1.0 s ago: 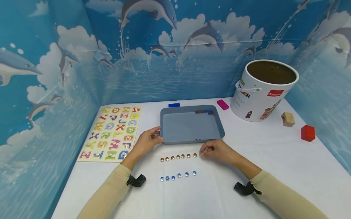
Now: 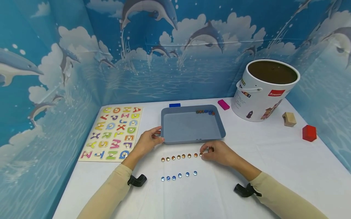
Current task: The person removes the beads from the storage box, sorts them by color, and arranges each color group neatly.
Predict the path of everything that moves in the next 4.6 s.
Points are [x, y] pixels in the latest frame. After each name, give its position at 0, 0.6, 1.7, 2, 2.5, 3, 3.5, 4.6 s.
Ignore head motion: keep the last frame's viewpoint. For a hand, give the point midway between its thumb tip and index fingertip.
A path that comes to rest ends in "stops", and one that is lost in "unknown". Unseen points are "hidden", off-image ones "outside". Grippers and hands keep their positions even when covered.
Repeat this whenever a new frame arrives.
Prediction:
amber bead: hidden hidden [195, 115] [194, 111] [202, 128] [207, 154] stops
right hand: [207, 154] [207, 101] [200, 114] [199, 110] [207, 129] [213, 155] [213, 155] [207, 107]

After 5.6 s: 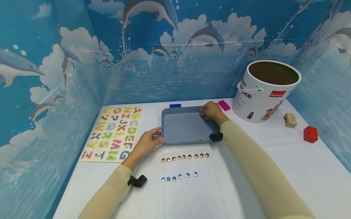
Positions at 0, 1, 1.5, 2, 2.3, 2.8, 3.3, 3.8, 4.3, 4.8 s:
amber bead: [201, 115] [212, 154] stops
amber bead: hidden hidden hidden hidden hidden hidden hidden [205, 117] [205, 114] [211, 126]
right hand: [206, 114] [218, 152] [218, 156] [220, 147] [217, 119] [211, 110] [211, 114] [211, 115] [209, 112] [217, 121]

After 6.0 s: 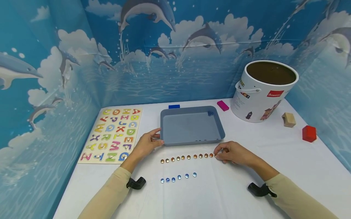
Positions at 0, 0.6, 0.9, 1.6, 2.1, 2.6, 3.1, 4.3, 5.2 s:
blue bead: hidden hidden hidden hidden [201, 140] [203, 133] [201, 159] [201, 173] [202, 174]
right hand: [221, 156] [224, 149] [227, 142] [209, 138] [208, 142] [209, 132] [208, 162] [206, 174] [179, 127]

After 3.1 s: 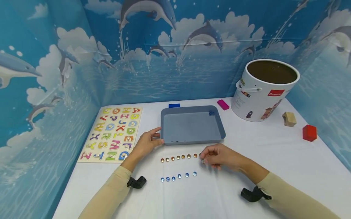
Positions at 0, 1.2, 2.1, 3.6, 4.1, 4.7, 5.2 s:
blue bead: [201, 158] [202, 173] stops
amber bead: hidden hidden [165, 142] [163, 140] [174, 128] [219, 152] [221, 154]
right hand: [208, 161] [206, 173] [179, 127] [169, 141] [179, 128] [224, 152] [226, 155]

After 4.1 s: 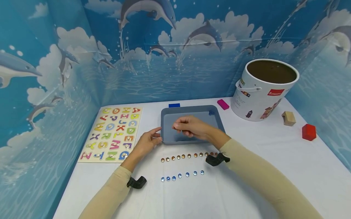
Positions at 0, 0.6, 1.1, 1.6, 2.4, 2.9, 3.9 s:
amber bead: [174, 128] [219, 151] [221, 153] stops
right hand: [179, 127] [224, 151] [226, 154] [227, 143] [179, 140] [175, 142] [171, 141]

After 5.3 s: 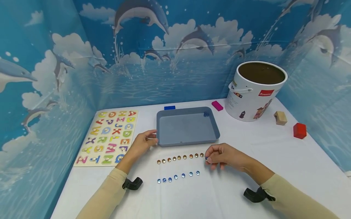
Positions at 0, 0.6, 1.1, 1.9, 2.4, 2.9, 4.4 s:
blue bead: [207, 159] [204, 171] stops
amber bead: [181, 142] [181, 142] [181, 142] [181, 142] [181, 142] [176, 141] [221, 153]
right hand: [212, 160] [209, 171] [209, 166] [207, 139] [193, 140] [182, 143] [225, 154]

